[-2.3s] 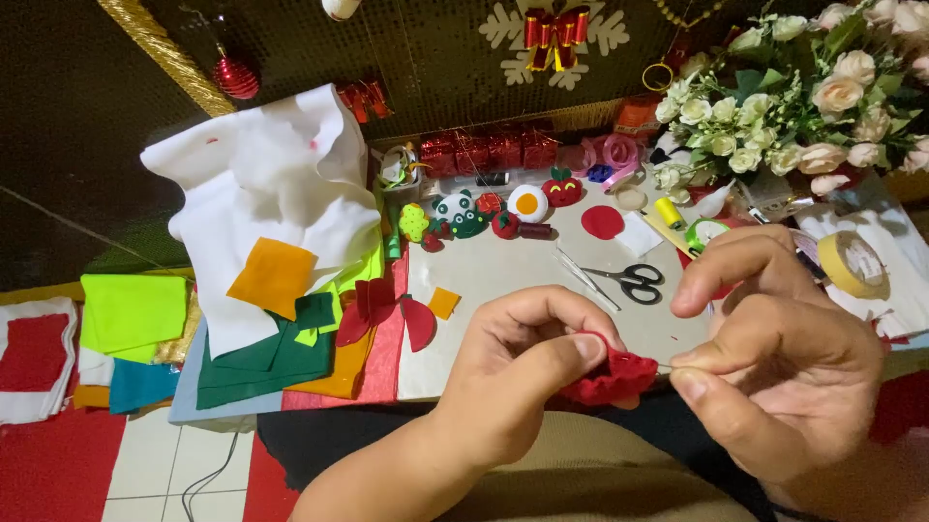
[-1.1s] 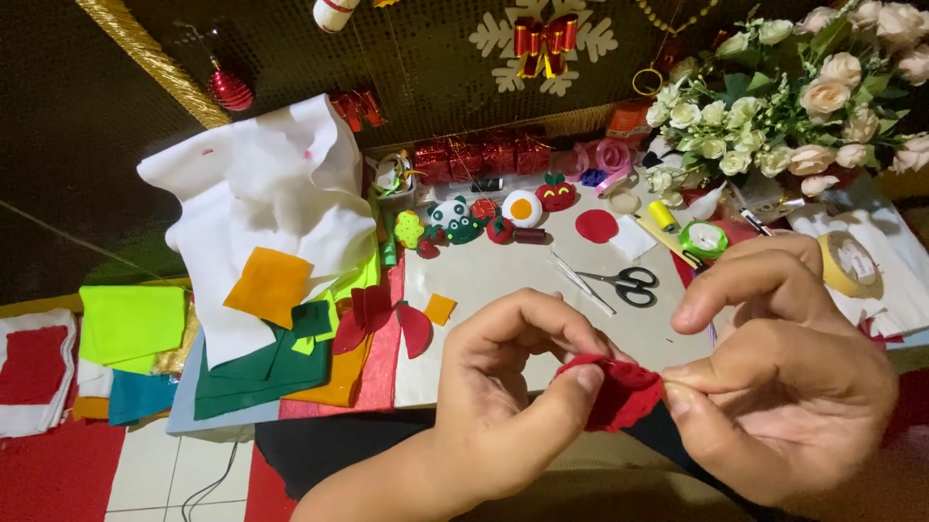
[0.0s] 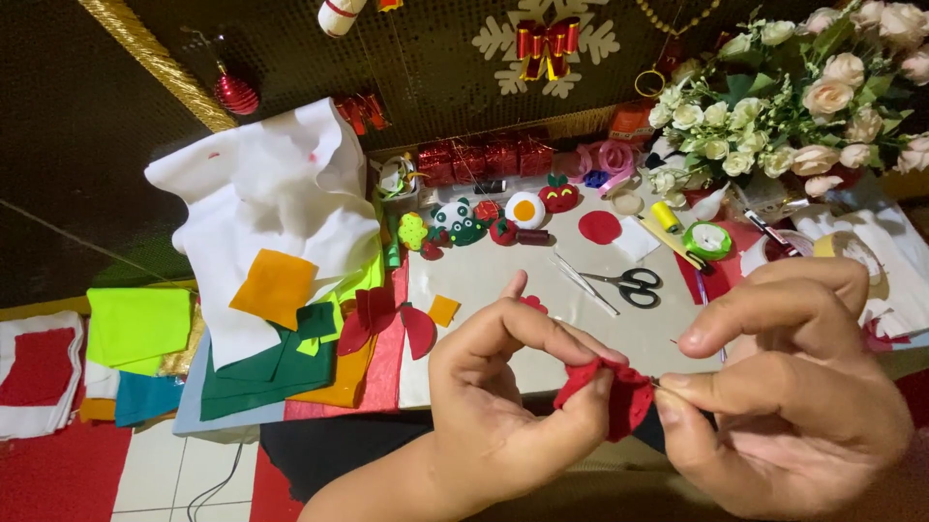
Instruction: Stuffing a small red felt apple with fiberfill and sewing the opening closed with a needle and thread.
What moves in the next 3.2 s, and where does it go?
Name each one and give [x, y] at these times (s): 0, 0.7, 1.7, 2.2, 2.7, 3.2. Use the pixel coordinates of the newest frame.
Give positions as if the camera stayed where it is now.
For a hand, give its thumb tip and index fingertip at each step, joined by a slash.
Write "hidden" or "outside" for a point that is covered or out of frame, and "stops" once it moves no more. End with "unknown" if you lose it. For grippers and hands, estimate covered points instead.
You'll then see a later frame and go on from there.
small red felt apple pouch: [613, 399] [609, 405] [610, 411] [592, 407] [594, 380] [605, 382]
sewing needle with thread: [655, 380] [653, 386] [653, 391] [626, 391] hidden hidden
left hand: [605, 375]/[577, 369] [599, 379]/[578, 373] [607, 388]/[577, 383] [585, 385]/[563, 378] [594, 360]/[554, 304] [604, 379]/[598, 323]
right hand: [666, 379]/[679, 392] [667, 390]/[678, 395] [664, 393]/[671, 406] [633, 402]/[640, 396] [622, 338]/[604, 326] [665, 246]/[645, 262]

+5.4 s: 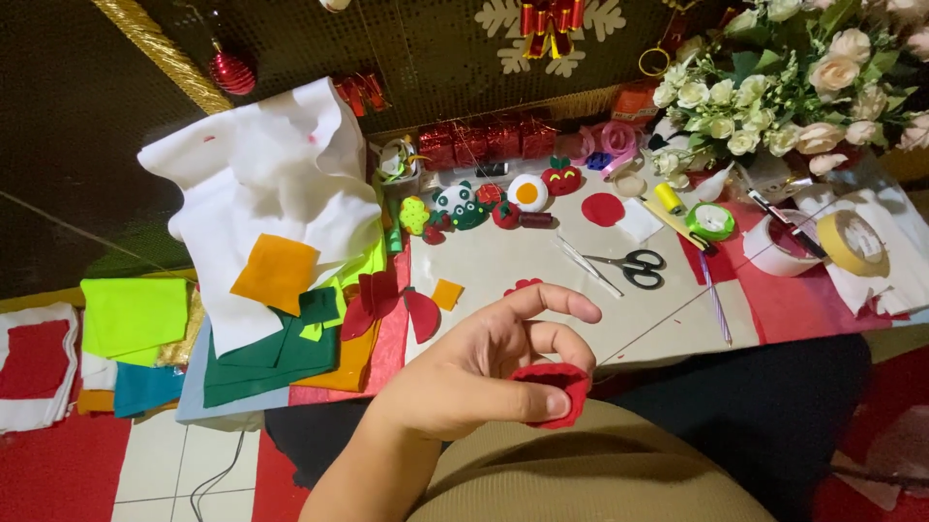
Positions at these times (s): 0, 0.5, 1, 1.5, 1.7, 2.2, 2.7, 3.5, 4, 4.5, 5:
small red felt apple pouch: [553, 393] [539, 313] [540, 265] [525, 264] [510, 246] stops
large wad of white fiberfill: [283, 184] [283, 184] [283, 184] [283, 184] [283, 184] [283, 184] [370, 195] [341, 229] [379, 227] [449, 230] [474, 274]
left hand: [563, 403]/[591, 321] [550, 303]/[541, 286] [541, 258]/[533, 254] [531, 284]/[515, 208] [494, 297]/[468, 215] [292, 209]/[272, 178] [345, 220]/[319, 204] [313, 262]/[289, 243] [356, 267]/[331, 244] [428, 279]/[385, 232] [440, 287]/[436, 259]

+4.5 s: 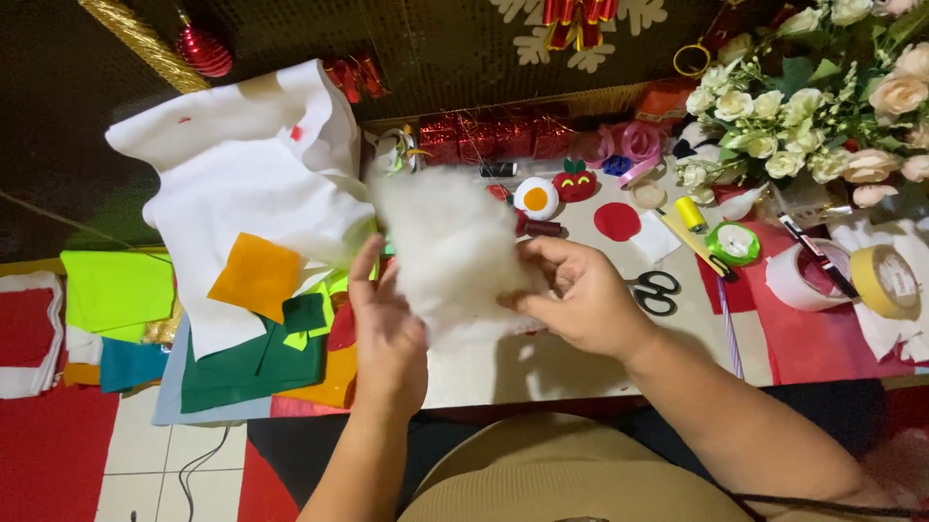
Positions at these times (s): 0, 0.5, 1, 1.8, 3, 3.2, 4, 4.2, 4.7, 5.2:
large wad of white fiberfill: [453, 254] [479, 308] [509, 375] [530, 410] [518, 421] [520, 423] [510, 450] [420, 379] [270, 201] [258, 197]
small ball of white fiberfill: hidden hidden hidden hidden [727, 307] [550, 344] [635, 332] [814, 246] [678, 215] [535, 288]
left hand: [426, 317]/[381, 252] [439, 322]/[437, 294] [502, 369]/[485, 339] [538, 406]/[520, 404] [530, 401]/[521, 382] [537, 400]/[518, 384] [525, 445]/[504, 422] [411, 353]/[388, 324] [307, 226]/[198, 182] [525, 297]/[509, 273]
right hand: [502, 301]/[497, 261] [510, 368]/[537, 262] [551, 306]/[534, 266] [552, 298]/[572, 332] [749, 264]/[737, 275] [531, 376]/[540, 337] [637, 287]/[634, 247] [906, 143]/[836, 145] [702, 234]/[724, 181] [541, 300]/[546, 284]

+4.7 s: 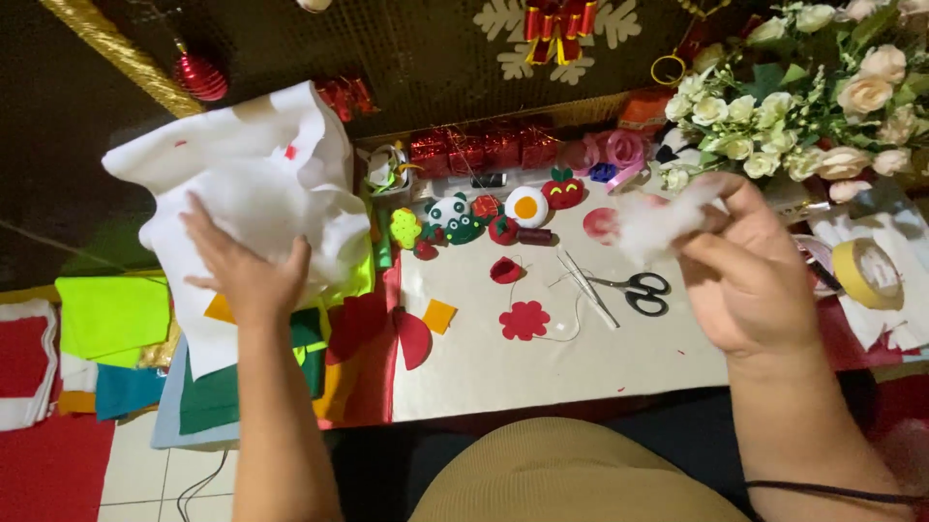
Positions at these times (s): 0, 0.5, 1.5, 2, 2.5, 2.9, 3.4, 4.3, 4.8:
small red felt apple pouch: [507, 271] [507, 271] [507, 271] [507, 271] [507, 271] [511, 277] [508, 278] [525, 322] [529, 327]
small ball of white fiberfill: [660, 220] [527, 294] [530, 313] [530, 294] [590, 241] [589, 248] [584, 246] [533, 318] [542, 330]
left hand: [305, 241]/[199, 200] [517, 303]/[502, 280] [516, 319]/[512, 318] [518, 306]/[515, 301] [469, 270]/[499, 237] [507, 287]/[509, 273] [505, 294]/[506, 261] [517, 333]/[513, 296] [525, 332]/[523, 303]
right hand: [684, 238]/[701, 187] [534, 306]/[538, 290] [528, 332]/[526, 284] [540, 310]/[535, 294] [600, 251]/[604, 233] [602, 255]/[605, 241] [597, 254]/[601, 241] [542, 325]/[536, 320] [558, 327]/[536, 324]

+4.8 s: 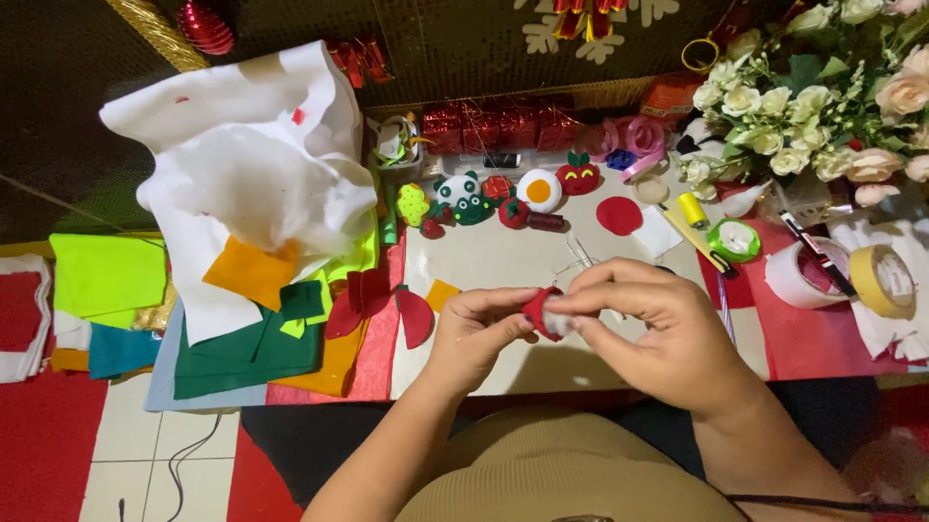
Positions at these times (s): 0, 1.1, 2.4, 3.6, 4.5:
small red felt apple pouch: [541, 313] [519, 311] [522, 330] [525, 353] [526, 341]
small ball of white fiberfill: [556, 318] [525, 306] [547, 318] [549, 327] [532, 326]
left hand: [536, 318]/[535, 288] [526, 325]/[521, 288] [539, 334]/[536, 314] [545, 342]/[533, 340] [542, 345]/[536, 314]
right hand: [576, 315]/[554, 311] [577, 338]/[529, 318] [559, 332]/[548, 308] [711, 271]/[714, 288] [544, 367]/[531, 332]

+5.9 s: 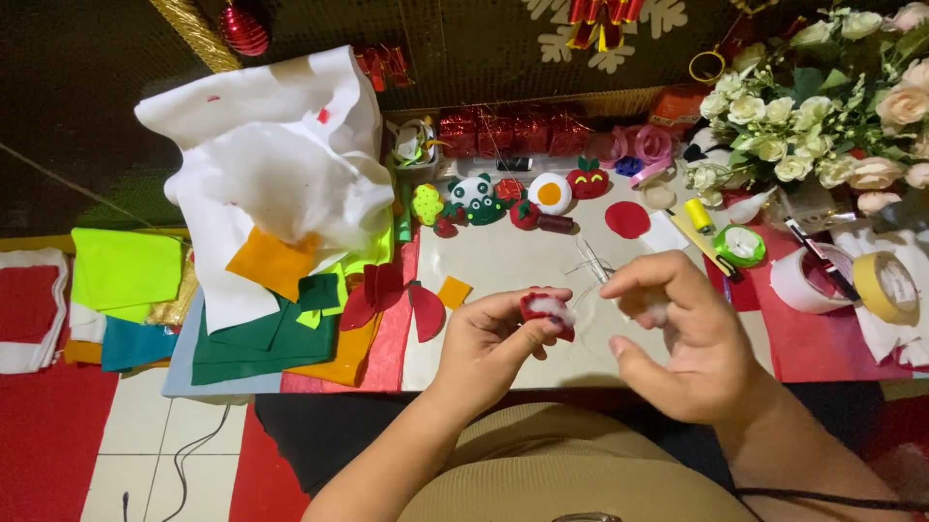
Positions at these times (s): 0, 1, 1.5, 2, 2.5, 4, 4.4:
small red felt apple pouch: [547, 315] [517, 298] [527, 301] [529, 310] [522, 313] [534, 337] [540, 344]
sewing needle with thread: [588, 254] hidden hidden hidden hidden [643, 282] [645, 286]
small ball of white fiberfill: [547, 307] [517, 294] [524, 296] [526, 307] hidden [538, 327] [542, 337]
tiny wisp of white fiberfill: [652, 315] [524, 262] stops
left hand: [556, 322]/[565, 314] [516, 308]/[500, 281] [538, 311]/[517, 286] [547, 325]/[535, 294] [537, 329]/[529, 299] [556, 379]/[523, 328] [563, 382]/[534, 345]
right hand: [615, 334]/[603, 296] [534, 267]/[518, 247] [572, 365]/[534, 303] [598, 368]/[553, 308] [559, 383]/[520, 310] [659, 271]/[647, 284] [664, 277]/[654, 289]

